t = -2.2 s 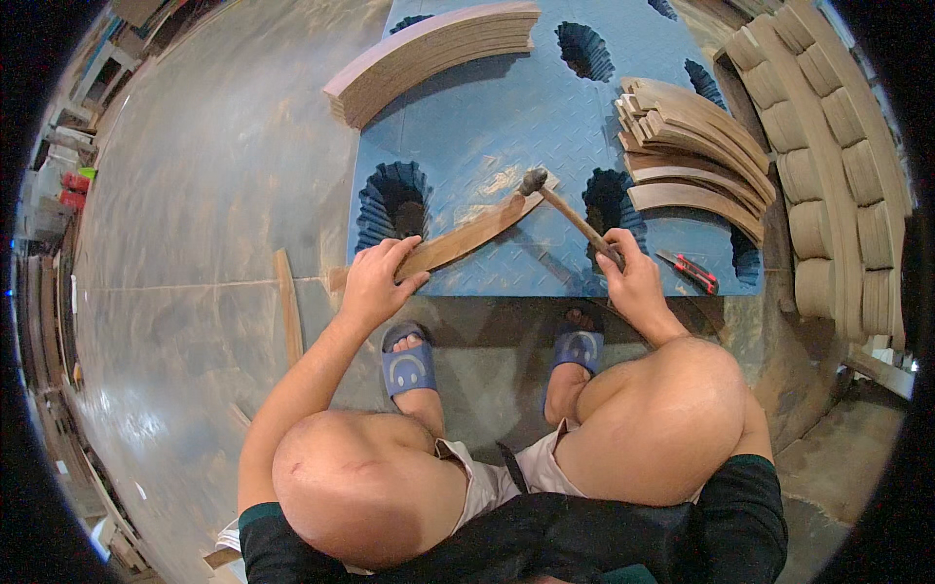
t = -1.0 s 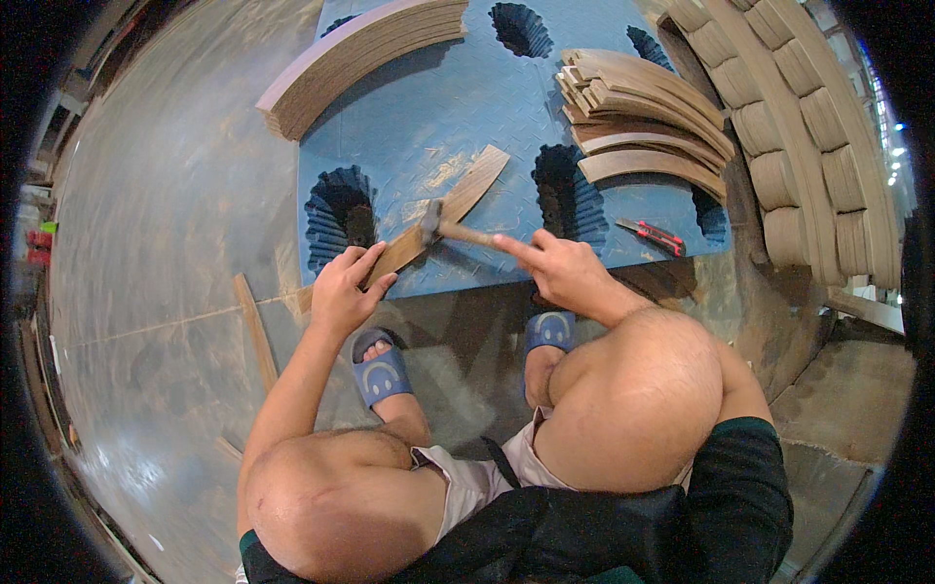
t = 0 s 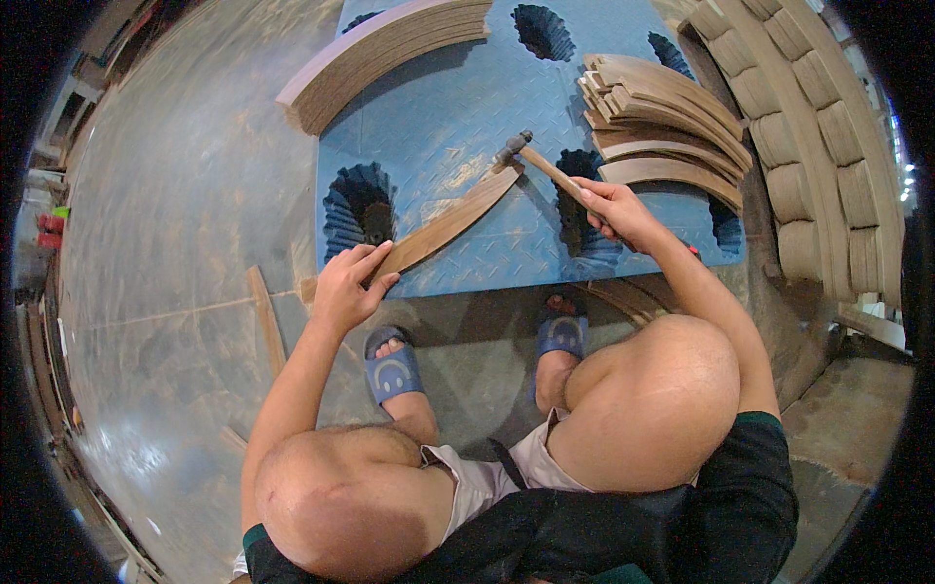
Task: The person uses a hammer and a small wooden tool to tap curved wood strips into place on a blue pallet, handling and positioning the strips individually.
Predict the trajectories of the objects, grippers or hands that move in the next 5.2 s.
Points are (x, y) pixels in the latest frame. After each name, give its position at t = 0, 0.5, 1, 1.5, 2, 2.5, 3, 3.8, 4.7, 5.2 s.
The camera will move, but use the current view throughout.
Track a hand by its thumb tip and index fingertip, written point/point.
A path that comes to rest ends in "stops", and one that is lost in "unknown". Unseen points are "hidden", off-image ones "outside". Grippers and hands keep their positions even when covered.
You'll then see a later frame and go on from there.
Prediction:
wooden-handled hammer: (558, 177) (554, 170) (554, 177) (534, 203) (488, 254) (510, 233) (556, 196) (547, 202) (533, 222) (517, 236)
right hand: (580, 193)/(569, 180) (568, 187)/(555, 177) (580, 196)/(566, 182) (568, 233)/(551, 202) (540, 271)/(506, 251) (552, 262)/(529, 234) (585, 240)/(573, 207) (568, 238)/(558, 205) (552, 245)/(540, 222) (547, 259)/(530, 233)

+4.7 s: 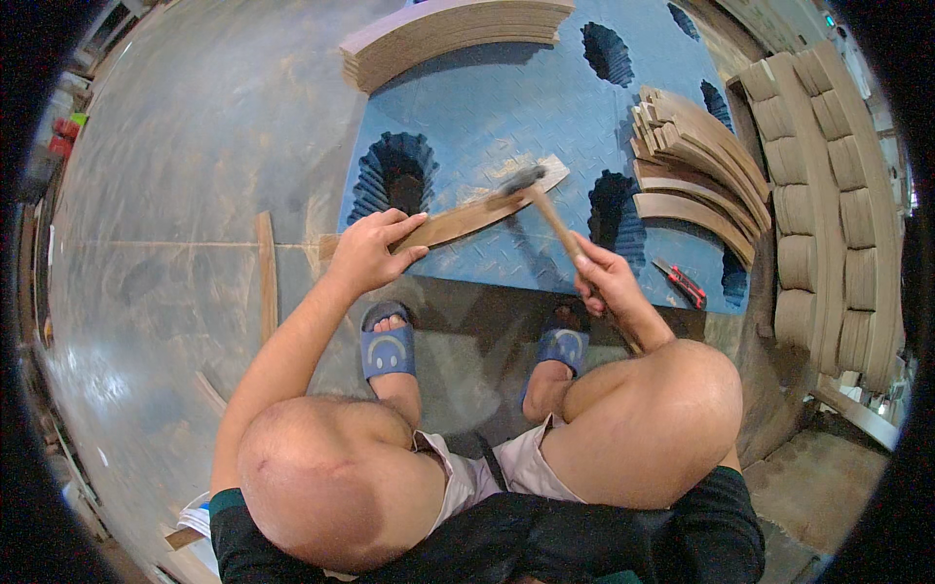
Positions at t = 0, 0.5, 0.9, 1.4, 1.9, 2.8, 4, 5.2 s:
wooden-handled hammer: (561, 231) (544, 240) (524, 261) (611, 208) (553, 238) (602, 212) (570, 248) (581, 233)
curved wood strip: (449, 226) (448, 225) (448, 224) (447, 226) (449, 224) (451, 226) (440, 185) (415, 197)
left hand: (422, 250)/(422, 218) (422, 249)/(421, 217) (420, 250)/(420, 216) (419, 250)/(420, 216) (421, 251)/(421, 218) (423, 250)/(422, 215) (420, 219)/(406, 175) (380, 213)/(391, 174)
right hand: (576, 256)/(566, 232) (568, 269)/(557, 240) (573, 285)/(542, 262) (627, 225)/(619, 203) (571, 264)/(560, 235) (614, 235)/(608, 210) (594, 288)/(588, 258) (605, 282)/(603, 249)

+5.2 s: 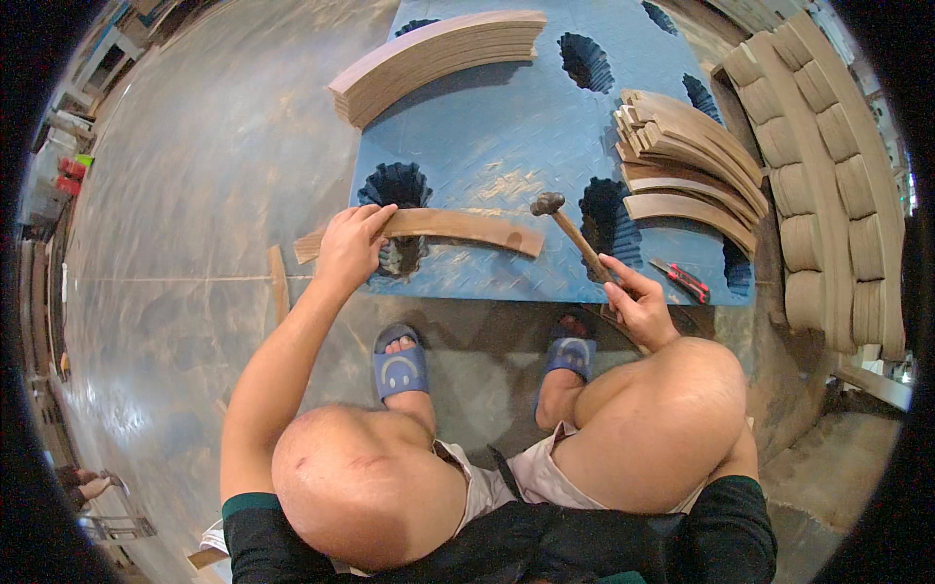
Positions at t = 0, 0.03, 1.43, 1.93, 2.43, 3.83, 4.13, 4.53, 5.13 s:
wooden-handled hammer: (580, 244) (582, 244) (613, 184) (584, 217) (594, 203) (604, 208) (593, 205) (595, 207) (498, 261)
curved wood strip: (419, 222) (422, 219) (456, 224) (456, 220) stops
left hand: (387, 240)/(395, 202) (387, 240)/(395, 203) (442, 263)/(438, 231) (430, 270)/(430, 237) stops
right hand: (607, 289)/(603, 257) (608, 289)/(604, 257) (624, 215)/(623, 192) (597, 233)/(590, 221) (600, 223)/(593, 207) (614, 246)/(614, 216) (599, 222)/(594, 202) (599, 229)/(597, 210) (539, 286)/(512, 264)

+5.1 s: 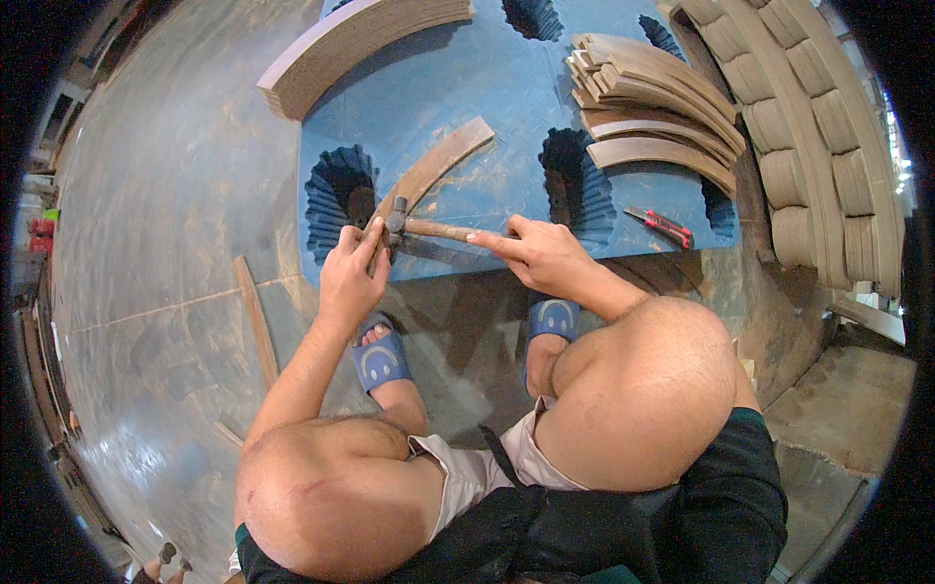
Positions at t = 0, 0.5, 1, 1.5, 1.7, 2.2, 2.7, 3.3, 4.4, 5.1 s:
wooden-handled hammer: (454, 234) (511, 188) (552, 172) (465, 227) (533, 178) (548, 162) (533, 159) (488, 205) (532, 160) (519, 167)
right hand: (503, 252)/(469, 234) (544, 230)/(528, 198) (572, 220)/(565, 185) (515, 255)/(490, 231) (559, 220)/(548, 189) (563, 203)/(561, 170) (543, 186)/(538, 158) (517, 233)/(503, 198) (559, 203)/(550, 167) (542, 193)/(529, 179)

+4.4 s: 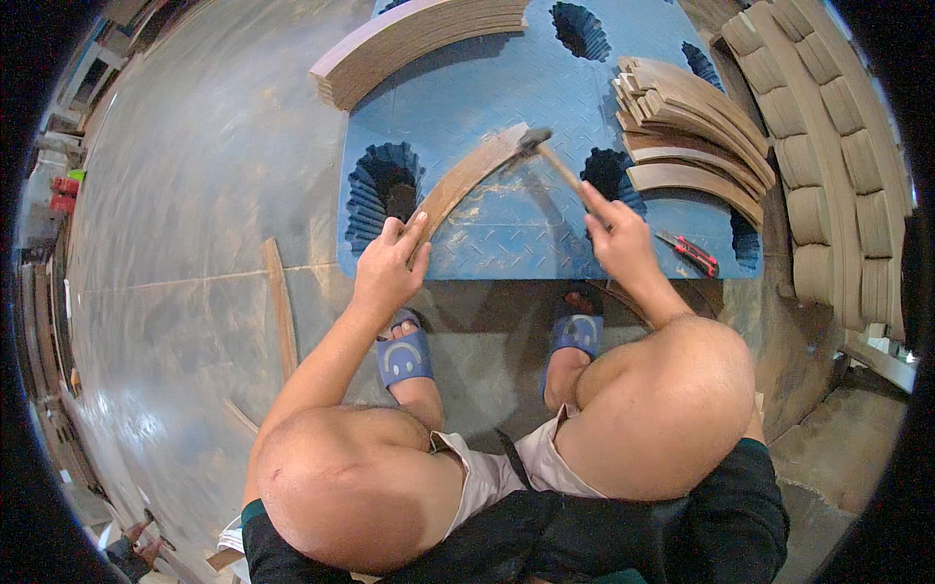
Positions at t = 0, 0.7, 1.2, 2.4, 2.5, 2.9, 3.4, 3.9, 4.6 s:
wooden-handled hammer: (567, 175) (554, 181) (513, 219) (572, 180) (572, 182) (504, 225) (601, 166) (581, 191) (546, 105)
curved wood strip: (446, 191) (444, 193) (442, 196) (444, 193) (447, 193) (443, 194) (441, 192) (391, 209) (315, 313)
left hand: (425, 249)/(423, 217) (424, 247)/(422, 216) (421, 249)/(419, 216) (423, 248)/(422, 216) (426, 247)/(424, 215) (424, 248)/(423, 216) (421, 248)/(418, 217) (361, 255)/(357, 216) (329, 329)/(305, 321)
right hand: (590, 219)/(583, 184) (574, 208)/(563, 194) (543, 247)/(528, 220) (589, 202)/(581, 186) (586, 203)/(579, 189) (542, 255)/(525, 225) (611, 203)/(612, 178) (606, 233)/(605, 205) (596, 137)/(579, 107)

